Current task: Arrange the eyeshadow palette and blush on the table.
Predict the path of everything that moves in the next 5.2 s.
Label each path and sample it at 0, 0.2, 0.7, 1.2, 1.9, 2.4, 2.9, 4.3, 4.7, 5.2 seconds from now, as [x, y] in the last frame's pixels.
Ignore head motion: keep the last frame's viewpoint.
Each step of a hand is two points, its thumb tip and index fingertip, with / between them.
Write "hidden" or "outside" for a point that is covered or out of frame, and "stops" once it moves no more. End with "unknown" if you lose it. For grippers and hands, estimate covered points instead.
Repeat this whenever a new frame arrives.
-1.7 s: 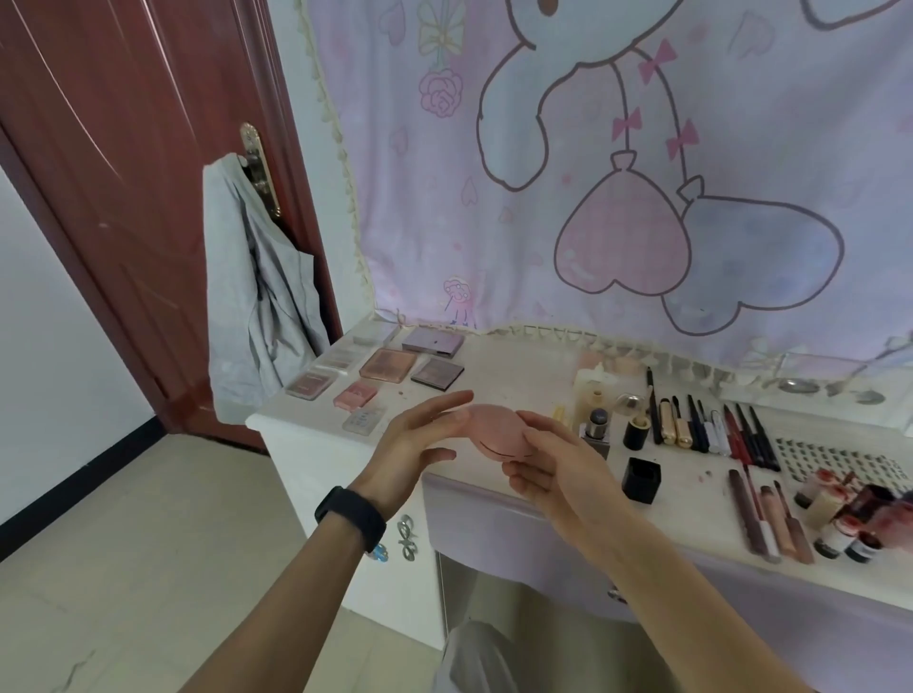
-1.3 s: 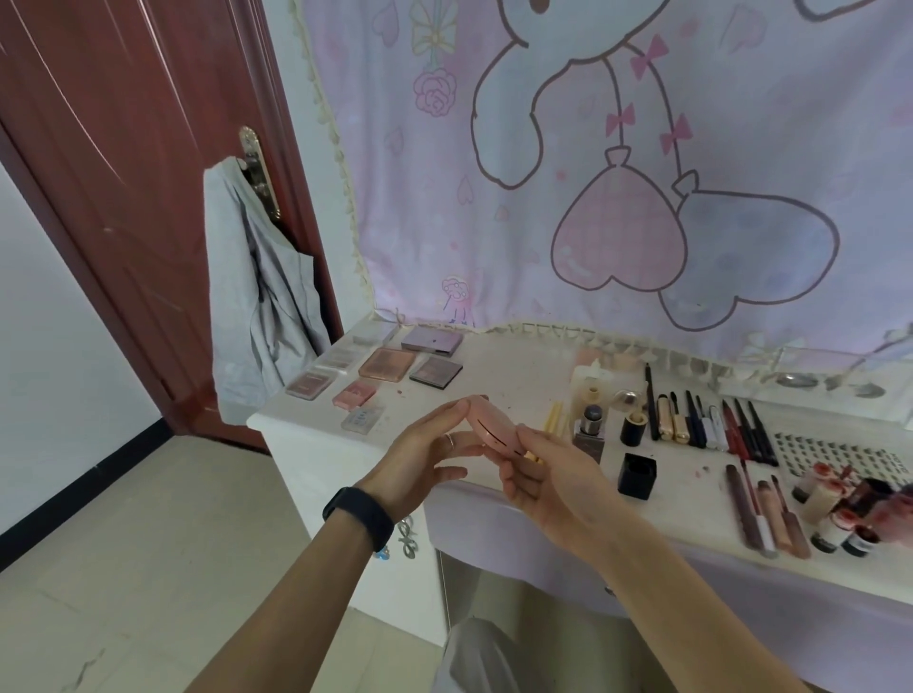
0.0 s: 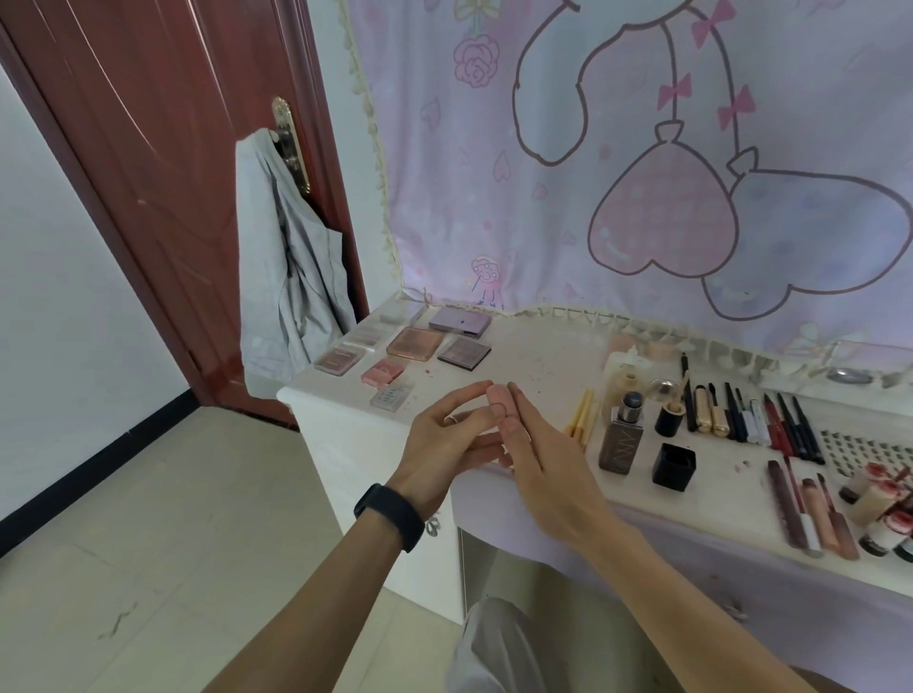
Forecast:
round pink mirrored compact: [502, 404] [494, 402] [497, 414] [496, 417] [552, 379] [589, 336] [586, 333] [600, 318] stops
dark nine-pan eyeshadow palette: [464, 353] [464, 353] [464, 353] [464, 353] [464, 353] [464, 353] [464, 353] [464, 353] [478, 365] [485, 382]
left hand: [506, 407]/[500, 385] [501, 402]/[500, 383] [468, 405]/[480, 392] [496, 434]/[481, 399] [525, 431]/[510, 404] [565, 368]/[538, 381] [573, 368]/[518, 340] [536, 358]/[513, 330] [497, 376]/[481, 376] [495, 395]/[493, 386]
right hand: [505, 414]/[506, 377] [515, 406]/[499, 375] [541, 376]/[521, 397] [537, 377]/[516, 399] [572, 366]/[554, 366] [665, 476]/[731, 426] [649, 474]/[718, 435] [651, 475]/[703, 453] stops

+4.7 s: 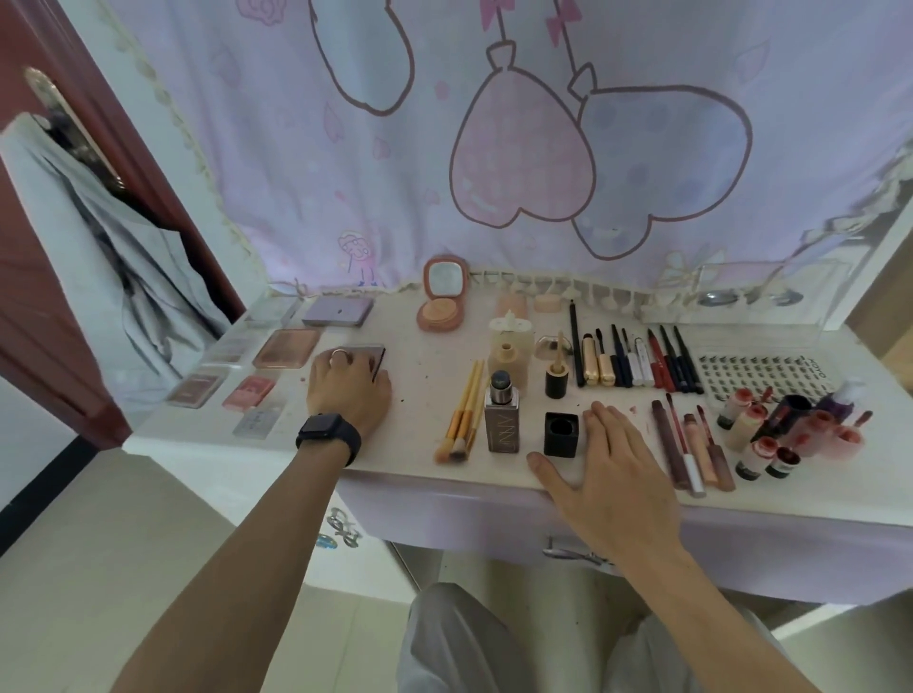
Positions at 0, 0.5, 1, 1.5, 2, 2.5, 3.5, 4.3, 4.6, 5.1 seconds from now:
dark nine-pan eyeshadow palette: [358, 360] [364, 380] [368, 353] [492, 356] [539, 351] [535, 339] [547, 346] [519, 337] [510, 325] [449, 290]
left hand: [379, 369]/[364, 371] [375, 394]/[373, 383] [349, 378]/[338, 348] [485, 384]/[458, 305] [510, 343]/[502, 314] [548, 339]/[516, 300] [521, 327]/[515, 305] [546, 378]/[538, 313] [535, 362]/[513, 302] [479, 315]/[443, 277]
right hand: [535, 454]/[593, 413] [535, 454]/[592, 411] [551, 437]/[592, 389] [515, 352]/[513, 346] [563, 367]/[557, 336] [568, 347]/[547, 333] [578, 302]/[550, 325] [583, 301]/[554, 300] [563, 299]/[538, 283] [554, 313]/[555, 268]

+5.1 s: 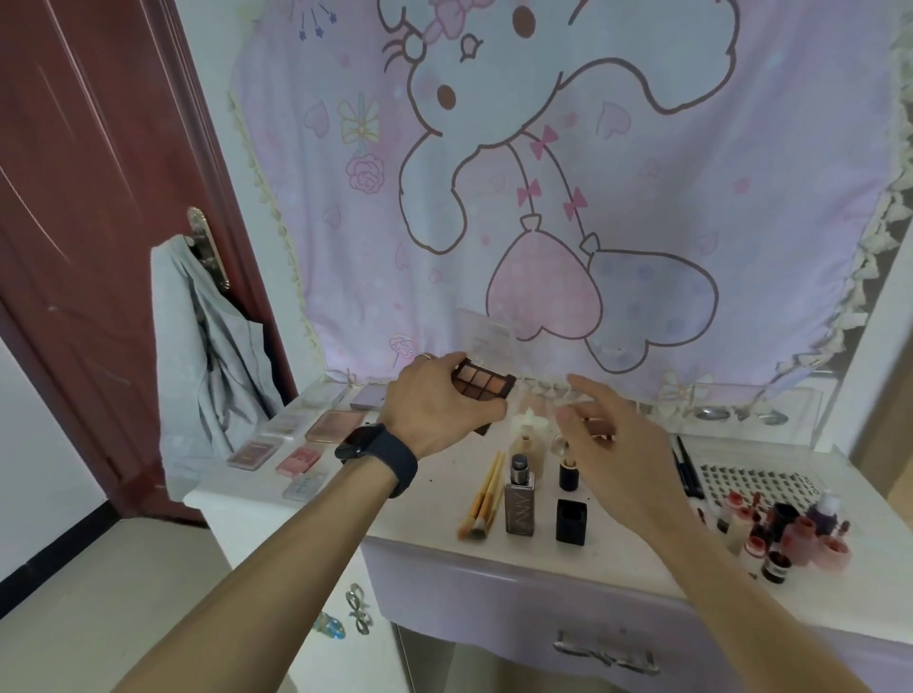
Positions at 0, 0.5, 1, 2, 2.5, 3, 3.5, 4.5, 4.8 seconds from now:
dark nine-pan eyeshadow palette: [482, 383] [420, 451] [451, 456] [459, 446] stops
small clear compact with white powder: [304, 487] [304, 487] [304, 487] [304, 487] [304, 487] hidden hidden [563, 504] [560, 514]
left hand: [504, 404]/[478, 373] [442, 459]/[418, 454] [466, 459]/[437, 456] [472, 454]/[443, 440] [466, 461]/[438, 437] [344, 486]/[315, 475] [341, 486]/[339, 481] [575, 535]/[547, 454] [587, 536]/[570, 483]
right hand: [560, 405]/[562, 373] [557, 555]/[610, 502] [562, 563]/[612, 547] [572, 560]/[612, 529] [573, 562]/[612, 529] [573, 564]/[613, 530] [574, 564]/[613, 531] [586, 516]/[577, 504] [588, 539]/[572, 528]

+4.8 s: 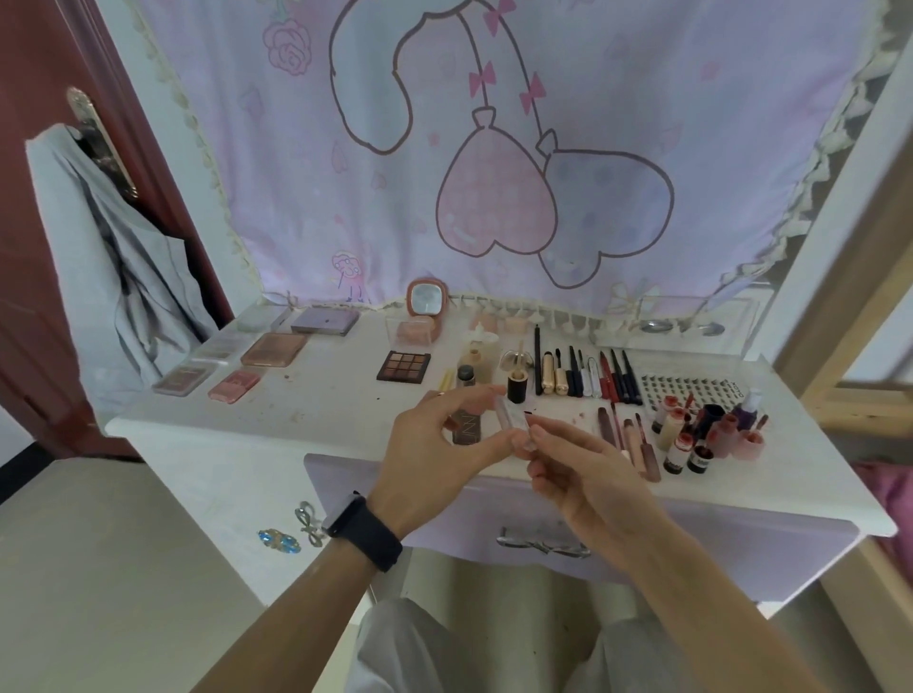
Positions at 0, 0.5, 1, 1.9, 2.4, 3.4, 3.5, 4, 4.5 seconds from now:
small clear compact with white powder: [505, 420] [534, 428] [530, 443] [547, 445] [551, 424] [570, 448] [572, 445] [531, 442] [413, 481]
left hand: [528, 434]/[515, 385] [526, 426]/[515, 400] [530, 445]/[533, 424] [547, 444]/[547, 412] [510, 414]/[523, 402] [578, 369]/[591, 372] [578, 364]/[581, 347] [559, 454]/[537, 399] [441, 494]/[424, 444]
right hand: [530, 441]/[516, 431] [529, 453]/[531, 416] [533, 459]/[524, 417] [547, 453]/[537, 425] [570, 412]/[551, 423] [584, 404]/[563, 407] [589, 406]/[571, 408] [570, 439]/[560, 420] [531, 478]/[528, 452]

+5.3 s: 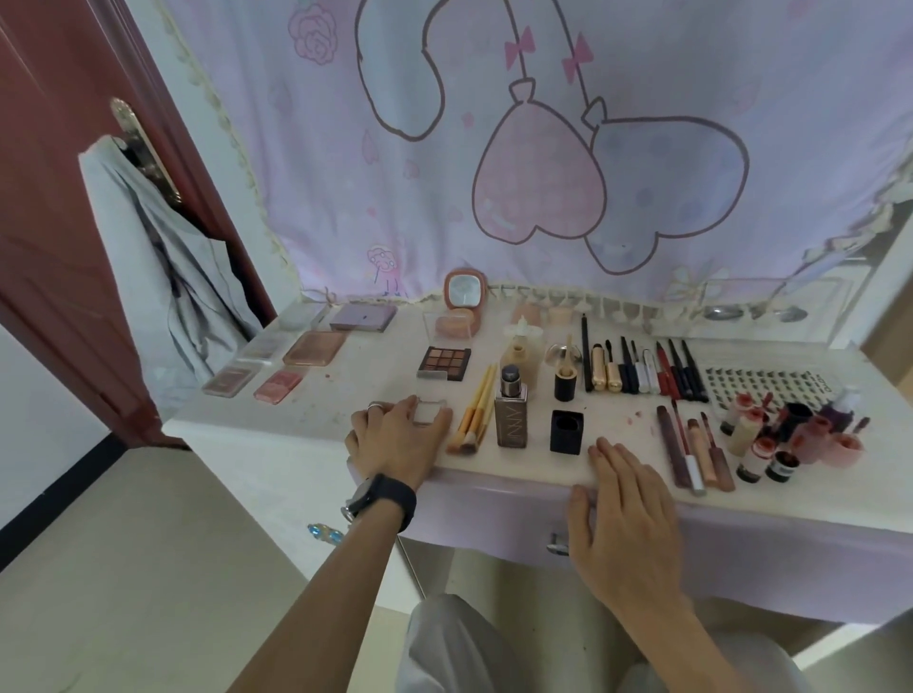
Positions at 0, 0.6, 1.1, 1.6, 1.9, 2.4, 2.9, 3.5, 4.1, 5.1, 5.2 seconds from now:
small rectangular pink blush: [278, 386] [278, 386] [278, 386] [290, 389] [278, 409] [418, 437] [490, 483] [494, 495] [476, 500] [514, 476] [516, 475]
left hand: [444, 406]/[411, 395] [410, 404]/[394, 394] [288, 418]/[274, 390] [289, 392]/[299, 386] [290, 396]/[268, 394] [418, 453]/[403, 409] [502, 508]/[493, 448] [490, 498]/[486, 470] [486, 535]/[478, 468] [509, 480]/[512, 447] [516, 479]/[517, 446]
right hand: [583, 492]/[599, 457] [581, 513]/[582, 477] [334, 459]/[322, 420] [343, 483]/[323, 426] [326, 440]/[319, 419] [442, 439]/[433, 437] [506, 500]/[493, 495] [486, 521]/[489, 462] [487, 531]/[488, 460] [518, 498]/[510, 459] [523, 495]/[512, 460]

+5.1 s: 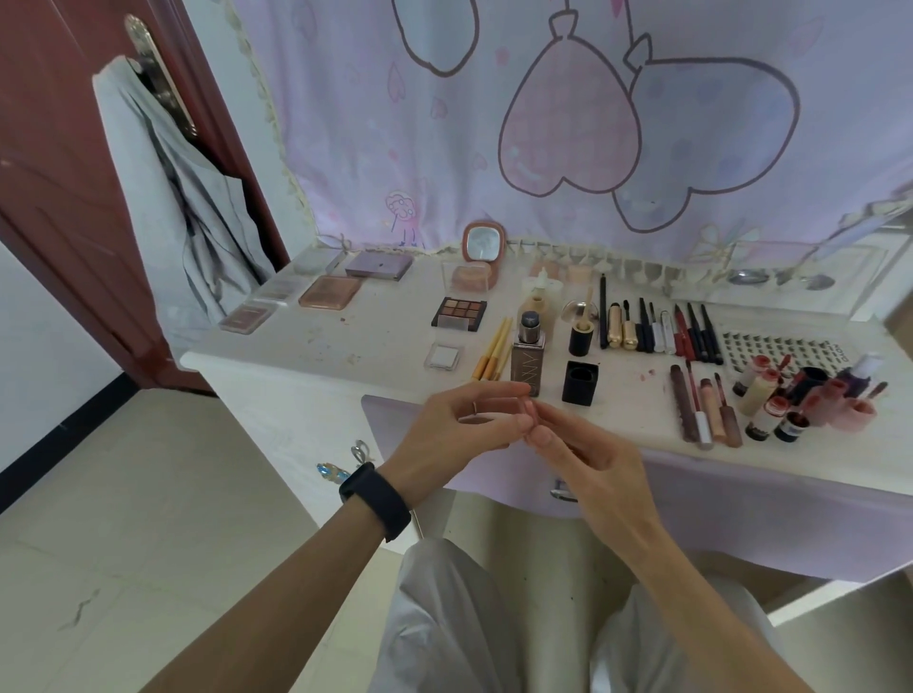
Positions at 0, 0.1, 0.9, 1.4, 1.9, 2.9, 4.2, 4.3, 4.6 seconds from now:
small rectangular pink blush: [529, 414] [532, 414] [502, 430] [442, 427] [371, 353] [413, 301] [427, 271] stops
left hand: [524, 418]/[528, 389] [531, 417]/[534, 388] [482, 422]/[498, 402] [454, 450]/[462, 393] [387, 356]/[372, 337] [418, 304]/[401, 297] [357, 300]/[346, 296] [357, 304]/[344, 308] [354, 322]/[345, 310]
right hand: [532, 435]/[525, 400] [538, 432]/[528, 401] [558, 410]/[531, 416] [492, 398]/[468, 409] [470, 431]/[470, 416] [508, 444]/[505, 402] stops

